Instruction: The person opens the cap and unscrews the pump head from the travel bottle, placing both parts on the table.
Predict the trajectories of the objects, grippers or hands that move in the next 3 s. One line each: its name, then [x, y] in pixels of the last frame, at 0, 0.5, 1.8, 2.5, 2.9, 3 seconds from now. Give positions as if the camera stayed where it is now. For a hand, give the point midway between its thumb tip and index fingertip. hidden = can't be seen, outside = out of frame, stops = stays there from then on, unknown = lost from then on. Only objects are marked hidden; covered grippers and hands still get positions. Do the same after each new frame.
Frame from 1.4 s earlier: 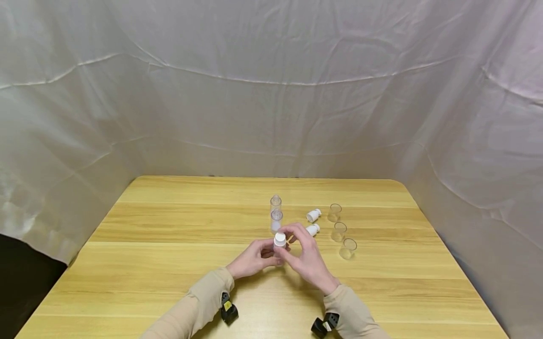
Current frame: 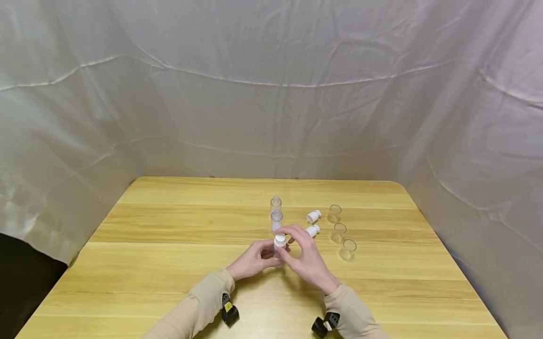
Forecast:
white pump head: [280, 242] [280, 241] [280, 243] [280, 240] [284, 235] [286, 233]
right hand: [277, 241] [277, 241] [277, 243] [277, 240] [283, 233] [285, 231]

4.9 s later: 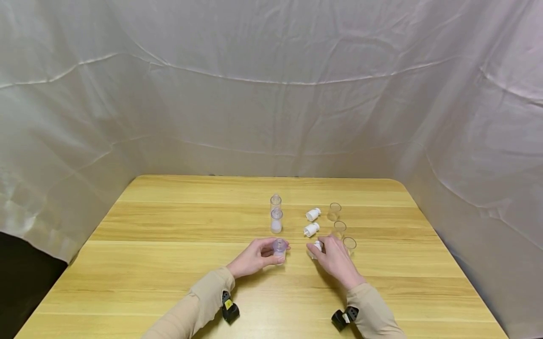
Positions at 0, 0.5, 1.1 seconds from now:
clear travel bottle body: [279, 250] [278, 245] [277, 235]
left hand: [289, 252] [286, 245] [284, 236]

